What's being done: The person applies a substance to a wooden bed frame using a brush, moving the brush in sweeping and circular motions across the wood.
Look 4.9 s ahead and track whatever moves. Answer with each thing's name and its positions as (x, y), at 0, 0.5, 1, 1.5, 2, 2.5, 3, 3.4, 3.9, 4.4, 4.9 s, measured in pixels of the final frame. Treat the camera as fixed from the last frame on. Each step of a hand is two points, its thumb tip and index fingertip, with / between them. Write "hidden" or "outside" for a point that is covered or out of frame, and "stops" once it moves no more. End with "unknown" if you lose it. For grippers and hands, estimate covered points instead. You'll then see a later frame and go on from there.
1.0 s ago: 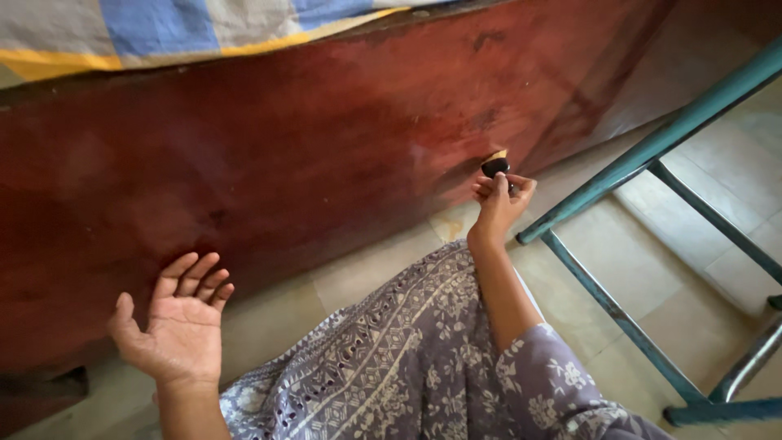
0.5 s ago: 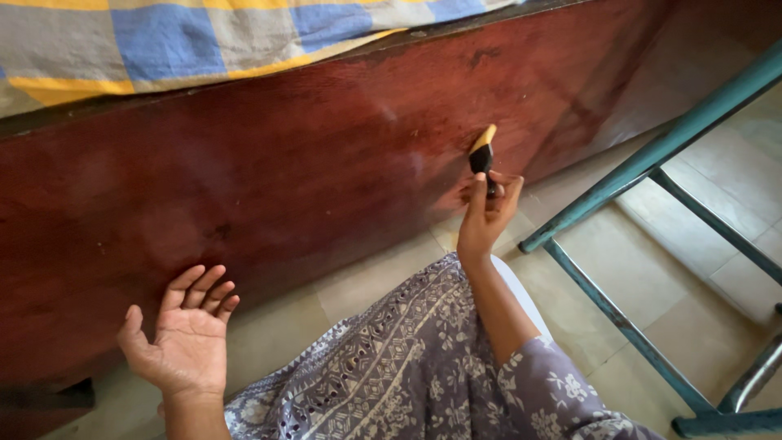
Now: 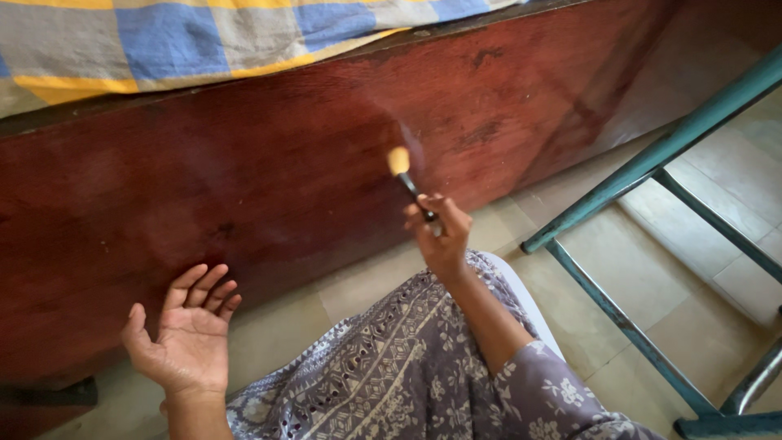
black brush with yellow bristles: (407, 182) (351, 245) (384, 205) (465, 164) (502, 195) (501, 191) (490, 154) (438, 164) (380, 202) (343, 246) (425, 181)
right hand: (417, 205)/(414, 205) (365, 256)/(365, 250) (402, 211)/(403, 209) (479, 176)/(482, 176) (510, 201)/(506, 199) (506, 196)/(510, 199) (483, 177)/(488, 176) (432, 194)/(435, 194) (381, 230)/(384, 227) (352, 258)/(355, 250) (437, 188)/(442, 184)

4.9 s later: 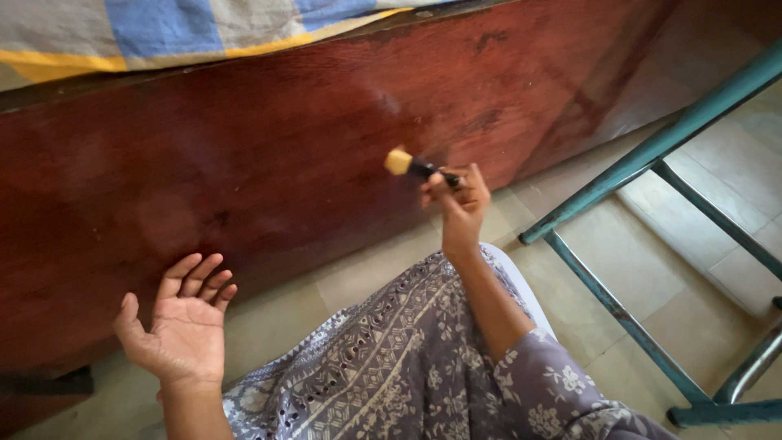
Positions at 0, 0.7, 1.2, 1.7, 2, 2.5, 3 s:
black brush with yellow bristles: (423, 170) (484, 155) (509, 186) (506, 160) (487, 145) (394, 178) (356, 215)
right hand: (435, 176)/(440, 173) (496, 166)/(498, 173) (517, 191)/(520, 196) (506, 172)/(510, 176) (479, 168)/(485, 171) (391, 207)/(396, 202) (370, 217)/(376, 215)

